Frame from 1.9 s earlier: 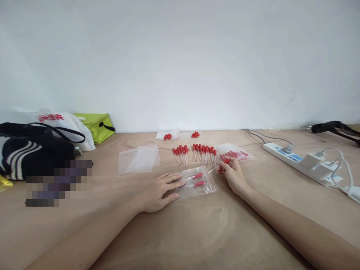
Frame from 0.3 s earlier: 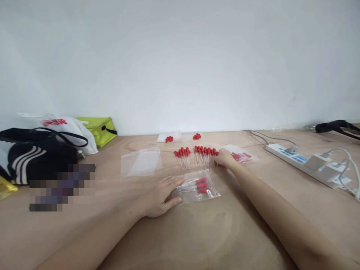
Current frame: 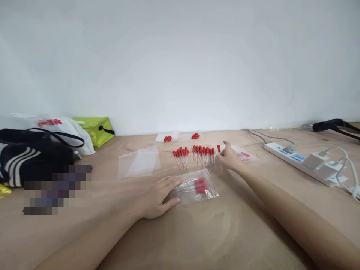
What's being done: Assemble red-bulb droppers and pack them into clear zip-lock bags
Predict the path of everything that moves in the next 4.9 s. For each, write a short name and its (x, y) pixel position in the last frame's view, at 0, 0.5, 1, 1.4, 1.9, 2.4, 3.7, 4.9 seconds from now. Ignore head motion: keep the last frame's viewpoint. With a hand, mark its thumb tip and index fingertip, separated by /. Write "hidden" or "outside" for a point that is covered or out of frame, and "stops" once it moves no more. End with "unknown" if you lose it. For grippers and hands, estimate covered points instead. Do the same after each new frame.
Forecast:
red-bulb dropper: (220, 155) (219, 163) (202, 177) (193, 180) (193, 180) (193, 180) hidden hidden
red-bulb dropper: (213, 156) (213, 156) (213, 156) (213, 156) (214, 156) (219, 149) (196, 178) hidden
left hand: (178, 199)/(185, 180) (178, 200)/(185, 180) (178, 200)/(185, 180) (178, 200)/(184, 180) (178, 200)/(184, 180) (178, 200)/(185, 182) (178, 200)/(185, 181) (177, 200)/(187, 187)
right hand: (218, 157)/(222, 144) (217, 162)/(219, 156) (204, 175)/(208, 174) (202, 175)/(200, 179) (216, 158)/(216, 154) (217, 153)/(219, 144) (202, 176)/(205, 175) (200, 175)/(201, 181)

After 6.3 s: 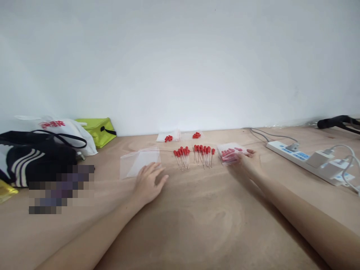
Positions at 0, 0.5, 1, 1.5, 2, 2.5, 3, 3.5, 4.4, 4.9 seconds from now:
clear zip-lock bag: (143, 160) (146, 160) (180, 183) (187, 185) (188, 184) (189, 182) (188, 185) (188, 185) (190, 184) (190, 183)
red-bulb dropper: (213, 156) (213, 156) (213, 154) (218, 147) (216, 166) (201, 178) (197, 181) (196, 184) (191, 186) (191, 186)
red-bulb dropper: hidden hidden hidden (208, 154) (208, 154) (208, 154) (208, 154) (208, 154) (209, 152) (213, 163)
left hand: (165, 176)/(165, 169) (146, 169)/(148, 171) (163, 183)/(172, 179) (173, 192)/(179, 182) (175, 193)/(180, 180) (175, 192)/(179, 177) (174, 192)/(180, 181) (175, 194)/(180, 181) unknown
right hand: (235, 153)/(243, 149) (222, 153)/(219, 150) (213, 154)/(213, 151) (216, 145)/(218, 140) (219, 159)/(224, 158) (204, 179)/(207, 177) (203, 180)/(205, 179) (204, 185)/(203, 182) (207, 150)/(210, 144) (212, 163)/(220, 158)

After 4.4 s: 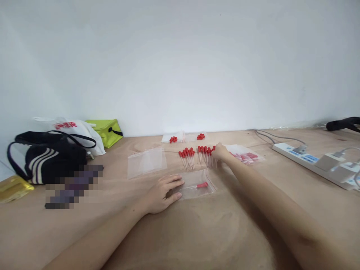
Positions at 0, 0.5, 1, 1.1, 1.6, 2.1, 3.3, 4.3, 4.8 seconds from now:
red-bulb dropper: (214, 153) (219, 164) (200, 180) (197, 180) (196, 182) (196, 182) (196, 182) hidden hidden
red-bulb dropper: hidden (212, 156) (212, 156) (212, 156) (212, 155) (213, 151) (210, 171) (194, 178) (194, 178)
right hand: (211, 151)/(214, 145) (217, 164)/(225, 159) (204, 178)/(206, 178) (203, 177)/(203, 180) (212, 155)/(212, 152) (210, 152)/(210, 145) (212, 167)/(217, 168) (211, 158)/(211, 154) (216, 154)/(218, 145)

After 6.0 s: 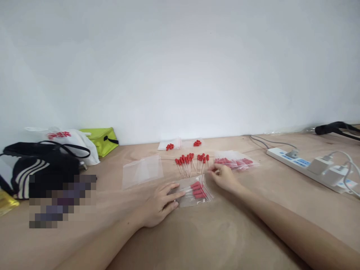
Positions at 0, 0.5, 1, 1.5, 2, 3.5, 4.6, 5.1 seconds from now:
clear zip-lock bag: (193, 191) (193, 191) (193, 190) (193, 190) (193, 191) (192, 189) (195, 173) (229, 160)
red-bulb dropper: (208, 162) (211, 156) (218, 171) (214, 174) (197, 185) hidden hidden hidden
left hand: (176, 203)/(186, 193) (176, 203)/(186, 193) (176, 203)/(185, 190) (176, 203)/(185, 191) (176, 204)/(184, 189) (175, 203)/(185, 191) (158, 181)/(157, 172) (141, 176)/(141, 175)
right hand: (209, 172)/(207, 173) (208, 162)/(210, 152) (216, 169)/(222, 163) (212, 171)/(217, 170) (200, 185)/(204, 186) (201, 185)/(200, 186) (210, 162)/(211, 167) (231, 158)/(237, 157)

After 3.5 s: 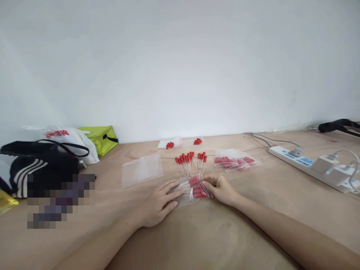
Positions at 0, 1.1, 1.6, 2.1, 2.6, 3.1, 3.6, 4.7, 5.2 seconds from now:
clear zip-lock bag: (192, 190) (193, 175) (230, 160) (220, 160) stops
clear zip-lock bag: hidden (141, 169) (143, 167) (168, 178) (180, 190) (183, 191) (186, 192) (193, 191) (193, 191)
red-bulb dropper: (204, 164) (204, 164) (204, 164) (204, 164) (204, 161) (216, 169) (203, 179) (194, 192) (194, 192)
left hand: (175, 203)/(185, 191) (157, 180)/(157, 171) (141, 175)/(141, 174) (158, 184)/(165, 179) (172, 213)/(181, 201) unknown
right hand: (201, 184)/(201, 185) (210, 161)/(212, 166) (232, 157)/(238, 156) (214, 157)/(213, 157) (203, 152)/(205, 153) (223, 158)/(225, 163) (211, 172)/(213, 174) (208, 184)/(206, 189) (204, 156)/(206, 158)

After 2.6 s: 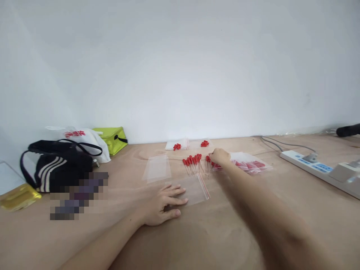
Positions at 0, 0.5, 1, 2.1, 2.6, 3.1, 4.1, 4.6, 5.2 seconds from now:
clear zip-lock bag: (190, 191) (193, 192) (195, 193) (203, 193) stops
red-bulb dropper: (212, 163) (227, 172) (213, 181) (204, 194) stops
red-bulb dropper: hidden (212, 165) (212, 165) (212, 165) (212, 164) (226, 159) (211, 185) (203, 191) (202, 191)
right hand: (211, 153)/(212, 155) (232, 161)/(235, 166) (220, 174)/(222, 177) (217, 187)/(215, 192) (211, 158)/(214, 160) (230, 149)/(230, 151) (219, 181)/(221, 182) (217, 189)/(214, 192) (209, 158)/(210, 159)

